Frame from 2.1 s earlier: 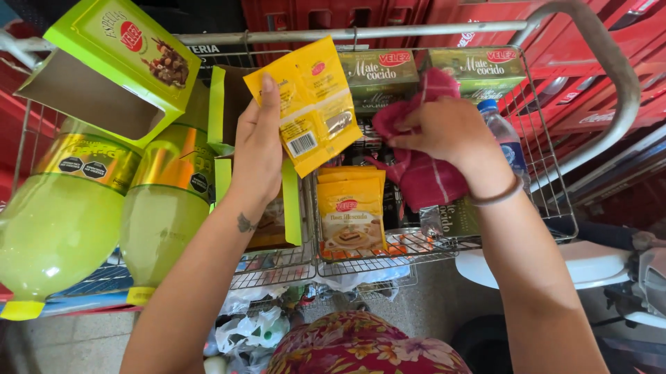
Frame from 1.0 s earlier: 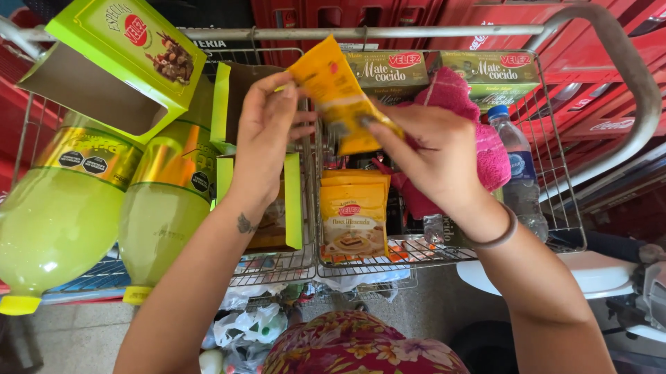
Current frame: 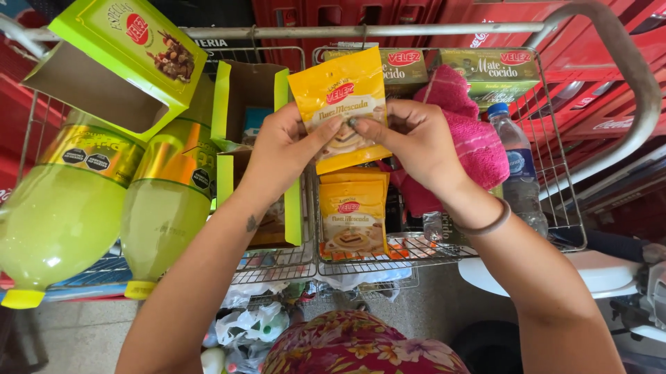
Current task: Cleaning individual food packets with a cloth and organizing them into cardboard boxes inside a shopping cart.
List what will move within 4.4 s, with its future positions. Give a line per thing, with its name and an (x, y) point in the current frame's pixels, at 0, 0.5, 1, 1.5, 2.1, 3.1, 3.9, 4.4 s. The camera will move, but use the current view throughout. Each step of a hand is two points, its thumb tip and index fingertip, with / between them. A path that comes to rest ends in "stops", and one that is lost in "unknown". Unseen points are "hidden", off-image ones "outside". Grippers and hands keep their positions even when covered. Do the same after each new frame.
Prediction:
yellow nutmeg packet: (341, 108) (203, 83) (68, 94) (25, 66) (40, 58) hidden hidden hidden
left hand: (339, 119)/(337, 111) (194, 88)/(182, 65) (25, 82)/outside outside outside (159, 102)/(165, 75) (154, 121)/(156, 114) (153, 125)/(158, 133)
right hand: (348, 121)/(356, 123) (386, 101)/(376, 104) (375, 122)/(369, 117) (369, 129)/(363, 124) (361, 139)/(356, 133) (352, 157)/(347, 142) (352, 154)/(346, 142) (350, 164)/(355, 159)

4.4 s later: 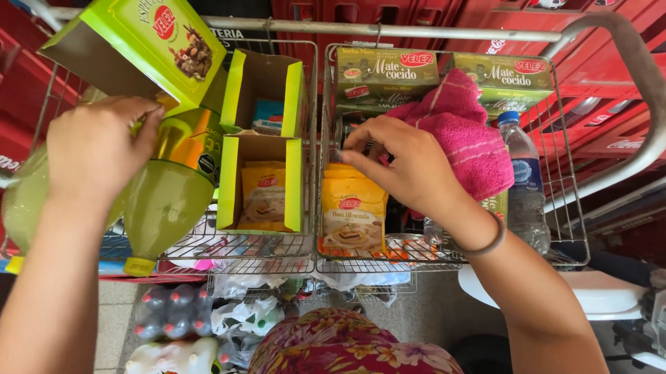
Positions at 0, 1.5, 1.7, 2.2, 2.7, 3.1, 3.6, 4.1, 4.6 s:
yellow nutmeg packet: (354, 215) (342, 119) (323, 105) (323, 108) (319, 102) (316, 97) (261, 111) (333, 167) (352, 146)
pink striped cloth: (461, 138) (461, 138) (431, 152) (409, 75) (316, 100) (397, 92) (401, 150) (385, 181) (400, 164)
left hand: (156, 106)/(161, 115) (309, 96)/(336, 117) (282, 89)/(310, 94) (287, 94)/(320, 98) (302, 107)/(323, 112) (264, 83)/(296, 79) (271, 96)/(290, 107) (345, 127)/(355, 128) (351, 132)/(365, 123)
right hand: (346, 158)/(351, 153) (398, 117)/(430, 76) (422, 154)/(439, 123) (431, 68)/(460, 75) (335, 133)/(351, 79) (395, 97)/(424, 58) (405, 109)/(404, 88) (351, 145)/(348, 128) (375, 121)/(380, 112)

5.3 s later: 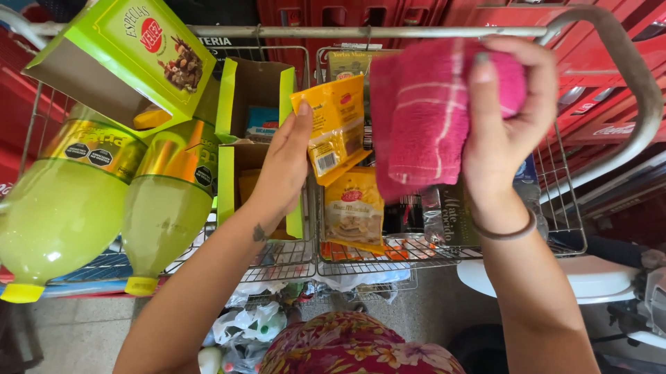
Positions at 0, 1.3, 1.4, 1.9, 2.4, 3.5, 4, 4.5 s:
yellow nutmeg packet: (335, 127) (317, 122) (313, 124) (351, 192) (397, 139) outside (117, 106) (135, 115)
pink striped cloth: (435, 112) (436, 151) stops
left hand: (307, 108)/(325, 108) (271, 93)/(295, 91) (273, 93)/(296, 88) (359, 154)/(365, 143) (329, 121)/(360, 133) outside (94, 105)/(65, 88) (167, 132)/(95, 99)
right hand: (476, 70)/(485, 51) (409, 153)/(412, 133) (392, 168)/(398, 142) (354, 203)/(344, 171) (384, 144)/(396, 124) (373, 144)/(379, 151) (362, 151)/(378, 160) (363, 159)/(374, 158)

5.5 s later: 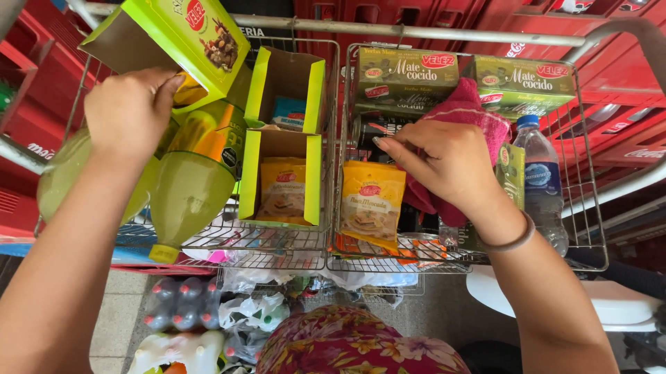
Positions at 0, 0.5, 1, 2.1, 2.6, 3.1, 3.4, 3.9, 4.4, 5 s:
yellow nutmeg packet: (371, 204) (371, 204) (371, 204) (379, 135) (354, 114) (363, 155) (351, 136) (330, 103) (346, 113) (328, 95)
pink striped cloth: (455, 140) (455, 140) (455, 140) (455, 140) (446, 156) (414, 96) (371, 96) (389, 110) (427, 108) (407, 122)
left hand: (181, 80)/(182, 80) (188, 97)/(192, 99) (257, 120)/(252, 138) (361, 99)/(381, 117) (328, 82)/(346, 94) (346, 90)/(377, 105) (338, 86)/(370, 98) (301, 74)/(341, 74) (312, 80)/(346, 89) (280, 69)/(316, 62)
right hand: (384, 145)/(395, 148) (388, 144)/(399, 148) (382, 162)/(390, 151) (435, 110)/(433, 84) (469, 122)/(464, 110) (422, 136)/(443, 105) (350, 154)/(338, 120) (387, 154)/(380, 142) (423, 129)/(428, 104) (395, 144)/(392, 135)

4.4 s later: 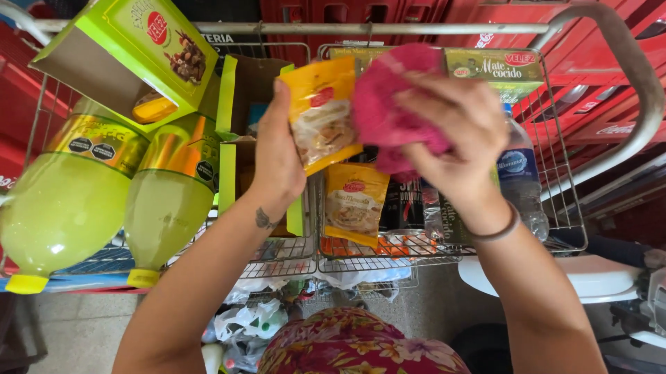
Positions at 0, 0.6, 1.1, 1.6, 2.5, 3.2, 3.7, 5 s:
yellow nutmeg packet: (323, 114) (304, 97) (322, 113) (327, 149) (379, 131) (312, 91) hidden (327, 97)
pink striped cloth: (401, 107) (384, 120) (417, 153) (422, 155) (422, 155) (418, 122) (342, 102) (377, 105)
left hand: (282, 85)/(320, 91) (248, 76)/(286, 65) (281, 78)/(303, 88) (344, 127)/(363, 138) (354, 123)/(367, 133) (284, 88)/(304, 81) (332, 110)/(345, 107) (324, 105)/(346, 107)
right hand: (399, 127)/(402, 102) (374, 143)/(370, 134) (394, 153)/(395, 130) (372, 160)/(371, 91) (401, 99)/(399, 77) (448, 100)/(452, 64) (337, 153)/(330, 113) (370, 117)/(371, 87)

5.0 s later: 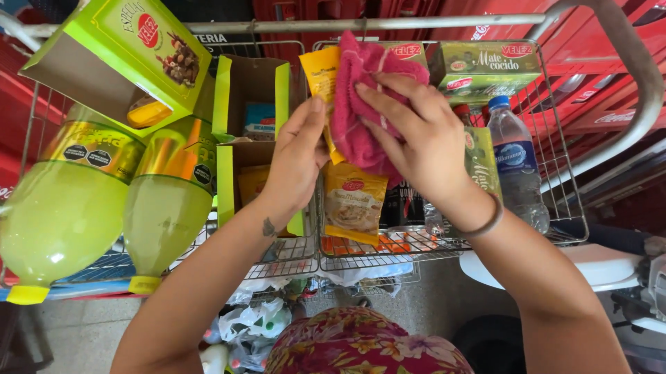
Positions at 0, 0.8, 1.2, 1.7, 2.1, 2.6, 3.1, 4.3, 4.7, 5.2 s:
yellow nutmeg packet: (324, 96) (314, 94) (346, 113) (375, 122) (351, 136) (337, 136) (332, 121) (353, 89) (344, 127) (365, 139)
pink striped cloth: (375, 104) (408, 140) (417, 156) stops
left hand: (321, 104)/(344, 106) (281, 91)/(301, 82) (324, 104)/(347, 99) (332, 101)/(335, 89) (324, 97)/(334, 108) (304, 85)/(317, 106) (286, 78)/(298, 104) (296, 85)/(318, 99) (335, 109)/(335, 143) (341, 112)/(348, 140)
right hand: (368, 116)/(368, 85) (389, 133)/(406, 94) (364, 150)/(347, 103) (391, 120)/(386, 102) (394, 112)/(379, 124) (384, 135)/(376, 149) (381, 135)/(375, 147) (373, 135)/(370, 143) (390, 105)/(378, 88) (373, 120)/(377, 111)

